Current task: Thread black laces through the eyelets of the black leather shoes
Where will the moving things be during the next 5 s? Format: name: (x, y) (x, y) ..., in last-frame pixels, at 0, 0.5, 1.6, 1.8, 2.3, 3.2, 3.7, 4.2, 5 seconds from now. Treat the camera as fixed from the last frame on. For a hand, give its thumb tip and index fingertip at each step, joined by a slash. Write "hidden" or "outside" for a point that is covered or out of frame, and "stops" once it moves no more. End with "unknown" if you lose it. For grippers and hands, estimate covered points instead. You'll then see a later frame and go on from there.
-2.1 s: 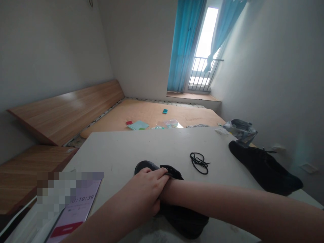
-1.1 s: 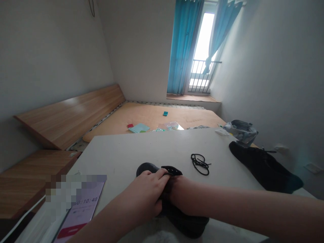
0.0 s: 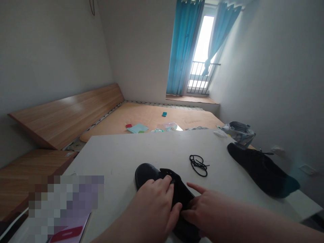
black leather shoe: (178, 199) (172, 198) (168, 193) (168, 193) (168, 193) (168, 193) (168, 193) (169, 197) (168, 201)
black shoelace: (198, 165) (198, 165) (171, 148) (166, 151) (162, 137) (148, 154) (174, 155) (174, 164) (149, 162)
left hand: (178, 205)/(176, 192) (173, 218)/(174, 209) (170, 169)/(163, 174) (159, 156)/(156, 164) (128, 133)/(124, 142) (98, 131)/(95, 134) (158, 157)/(162, 161) (170, 177)/(173, 178) (172, 178)/(172, 177)
right hand: (200, 233)/(191, 229) (188, 229)/(180, 230) (170, 144)/(169, 149) (168, 149)/(165, 156) (184, 139)/(182, 144) (197, 143)/(195, 143) (174, 150)/(171, 149) (172, 151)/(169, 157) (179, 176)/(180, 181)

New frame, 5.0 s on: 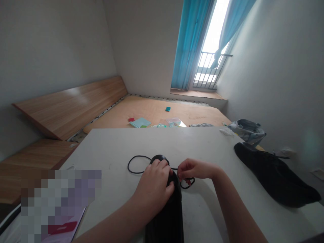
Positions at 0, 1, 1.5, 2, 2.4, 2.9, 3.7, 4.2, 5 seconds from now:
black leather shoe: (166, 206) (165, 206) (164, 198) (164, 198) (163, 199) (163, 199) (162, 204) (165, 203) (165, 203)
black shoelace: (147, 161) (144, 159) (176, 171) (141, 184) (138, 190) (131, 200) (150, 175) (135, 198) (140, 196)
left hand: (172, 180)/(172, 179) (168, 171)/(170, 175) (141, 158)/(153, 147) (126, 157)/(141, 156) (140, 167)/(142, 174) (148, 172)/(147, 179) (148, 174)/(146, 184) (162, 162)/(160, 170) (163, 156)/(167, 156)
right hand: (179, 178)/(181, 183) (174, 171)/(173, 173) (177, 152)/(179, 163) (172, 154)/(169, 164) (158, 175)/(150, 179) (162, 175)/(158, 180) (156, 179)/(154, 181) (164, 158)/(165, 160) (164, 158)/(167, 162)

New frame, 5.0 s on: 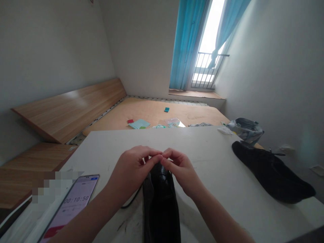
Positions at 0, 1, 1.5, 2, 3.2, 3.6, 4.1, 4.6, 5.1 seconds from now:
black shoelace: (136, 196) hidden hidden (162, 154) (138, 176) (141, 181) (148, 180) (149, 179) (153, 176)
left hand: (159, 156)/(163, 156) (156, 170)/(163, 163) (164, 175)/(165, 168) (159, 160)/(158, 165) (129, 159)/(122, 165) (148, 169)/(137, 183) (142, 182)/(141, 190) (144, 183)/(140, 189) (148, 180)/(143, 189)

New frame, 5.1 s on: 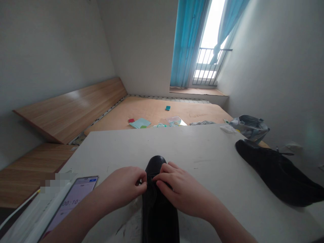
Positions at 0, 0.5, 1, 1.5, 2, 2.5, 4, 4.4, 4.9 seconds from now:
black shoelace: (151, 180) (152, 180) (167, 174) (176, 177) (173, 175) (172, 176) (155, 166) (158, 178) (159, 180)
left hand: (145, 183)/(140, 193) (146, 181)/(145, 186) (131, 151)/(138, 156) (170, 178)/(167, 185) (170, 183)/(169, 182) (167, 181)/(167, 185) (154, 172)/(155, 201) (147, 164)/(149, 194) (139, 158)/(124, 176)
right hand: (158, 184)/(152, 186) (159, 178)/(158, 182) (190, 148)/(192, 161) (185, 180)/(181, 183) (177, 185)/(173, 189) (176, 180)/(172, 184) (168, 171)/(159, 157) (205, 145)/(196, 160) (193, 166)/(195, 176)

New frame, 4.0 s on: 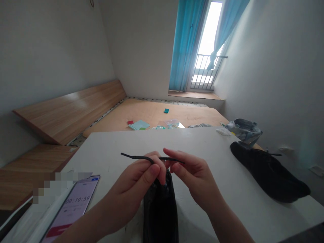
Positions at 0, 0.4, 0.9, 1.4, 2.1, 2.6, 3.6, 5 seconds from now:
black shoelace: (159, 159) (162, 169) (160, 175) (163, 174) (166, 174) (163, 176) (161, 176) (160, 173)
left hand: (159, 163)/(160, 187) (153, 156)/(154, 182) (143, 155)/(130, 171) (144, 182)/(139, 192) (147, 180)/(139, 190) (149, 183)/(152, 184) (146, 191)/(152, 193) (164, 176)/(165, 181)
right hand: (170, 163)/(162, 152) (200, 142)/(193, 155) (191, 163)/(193, 172) (178, 183)/(175, 186) (181, 186)/(175, 189) (177, 183)/(168, 177) (174, 184)/(170, 189) (159, 177)/(166, 166)

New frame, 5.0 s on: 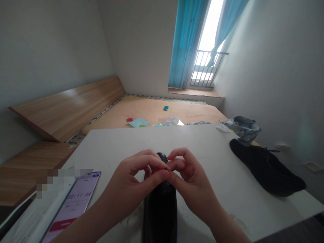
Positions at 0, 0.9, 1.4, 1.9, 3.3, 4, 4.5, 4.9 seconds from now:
black leather shoe: (160, 202) (163, 188) (159, 196) (160, 193) (161, 179) stops
black shoelace: (163, 169) (162, 183) (162, 170) (163, 153) (160, 155) (164, 163) (174, 172) (171, 174)
left hand: (167, 171)/(168, 177) (155, 164)/(169, 160) (163, 164)/(169, 165) (166, 168)/(169, 165) (164, 160)/(167, 165) (163, 168)/(164, 173) (137, 165)/(133, 174) (164, 190)/(162, 189)
right hand: (162, 172)/(169, 162) (145, 217)/(150, 230) unknown

